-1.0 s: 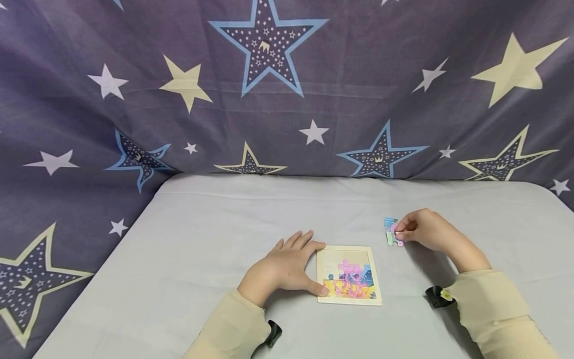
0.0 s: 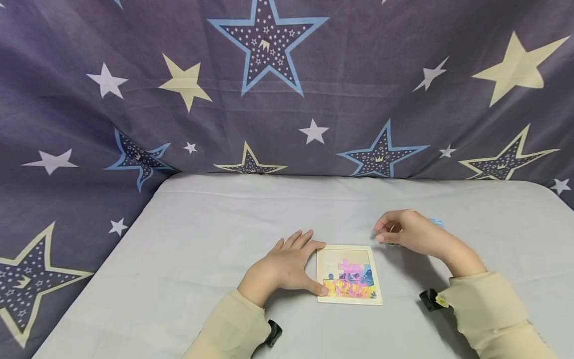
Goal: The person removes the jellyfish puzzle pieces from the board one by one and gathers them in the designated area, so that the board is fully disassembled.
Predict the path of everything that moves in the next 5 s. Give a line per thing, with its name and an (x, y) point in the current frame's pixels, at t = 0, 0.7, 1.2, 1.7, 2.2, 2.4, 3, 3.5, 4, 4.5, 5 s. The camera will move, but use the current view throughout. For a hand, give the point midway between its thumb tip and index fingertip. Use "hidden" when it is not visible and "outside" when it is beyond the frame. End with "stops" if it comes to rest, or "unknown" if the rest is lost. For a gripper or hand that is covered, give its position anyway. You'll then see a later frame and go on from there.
pink and purple puzzle piece: (351, 271) (351, 271) (351, 271) (346, 271) (346, 271) (347, 270) (349, 269) (351, 268) (365, 257) (387, 241) (405, 234)
right hand: (368, 235) (347, 253) (340, 263) (340, 268) (340, 269) (340, 268) (341, 266) (342, 261) (356, 250) (377, 235) (397, 226)

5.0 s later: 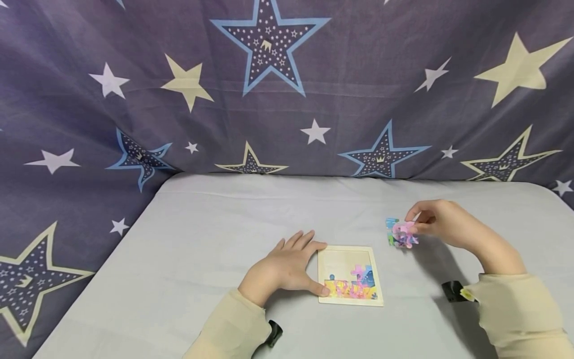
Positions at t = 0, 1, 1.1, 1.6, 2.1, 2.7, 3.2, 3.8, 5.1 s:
pink and purple puzzle piece: (406, 234) (420, 241) stops
right hand: (399, 227) (410, 235) (410, 235) (403, 232) (379, 232) (357, 251) (353, 268) (354, 275) (354, 274)

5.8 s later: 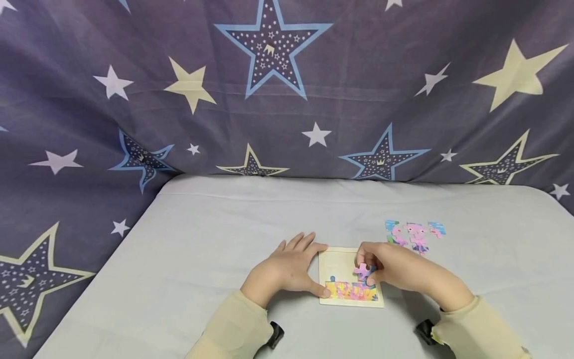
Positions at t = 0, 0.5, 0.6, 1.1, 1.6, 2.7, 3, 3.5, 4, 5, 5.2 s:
blue and pink puzzle piece: (366, 272) (376, 262) (383, 258) (422, 240) (441, 241) (447, 246) stops
right hand: (356, 274) (365, 260) (373, 255) (412, 238) (430, 237) (434, 243) (432, 243) (431, 235) (397, 236) (333, 272) (330, 279)

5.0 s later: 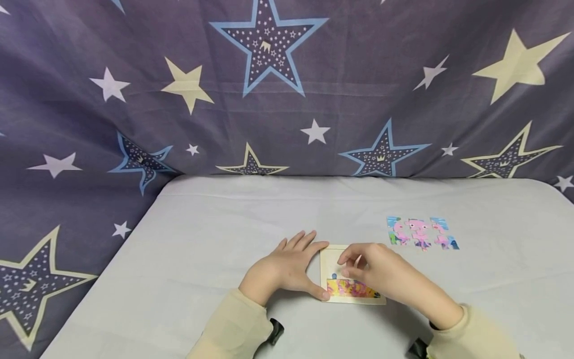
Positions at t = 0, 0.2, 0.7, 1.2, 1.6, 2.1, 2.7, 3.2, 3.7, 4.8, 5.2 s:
yellow corner puzzle piece with blue tab: (335, 287) (335, 287) (334, 286) (334, 285) (336, 286) (337, 285) (374, 260) (398, 242) (408, 246) (403, 259) (403, 256)
right hand: (335, 270) (332, 277) (333, 285) (333, 277) (334, 278) (335, 276) (366, 251) (390, 236) (399, 239) (395, 250) (386, 248)

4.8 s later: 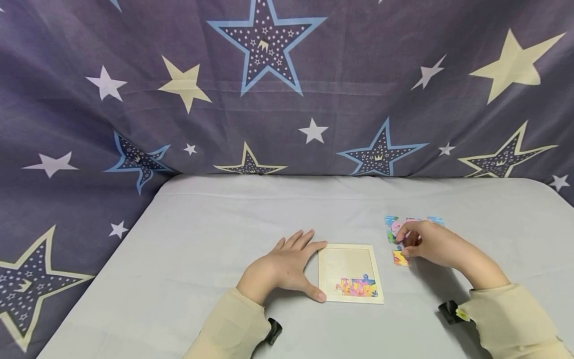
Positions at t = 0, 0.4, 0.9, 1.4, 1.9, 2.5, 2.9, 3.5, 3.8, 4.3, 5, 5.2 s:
yellow and pink puzzle piece: (350, 287) (350, 287) (350, 287) (350, 287) (348, 287) (349, 287) (350, 286) (350, 286) (350, 285) (356, 283) (385, 265) (391, 260)
right hand: (393, 249) (384, 247) (359, 265) (345, 283) (346, 287) (345, 288) (346, 286) (345, 283) (346, 283) (353, 278) (379, 262) (385, 258)

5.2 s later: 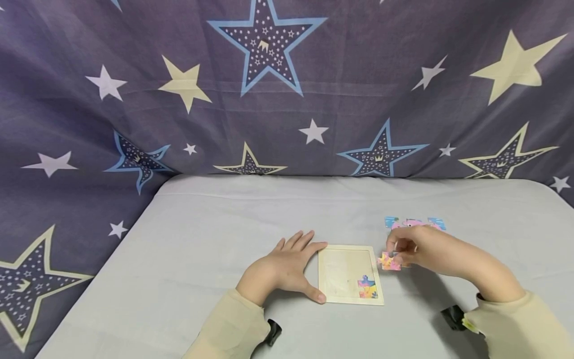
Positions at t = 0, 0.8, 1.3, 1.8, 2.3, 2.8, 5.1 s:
yellow and pink puzzle piece: (391, 261) (421, 256) (426, 260) stops
right hand: (385, 259) (414, 251) (420, 255) (417, 256) (408, 252) (384, 261) (358, 289)

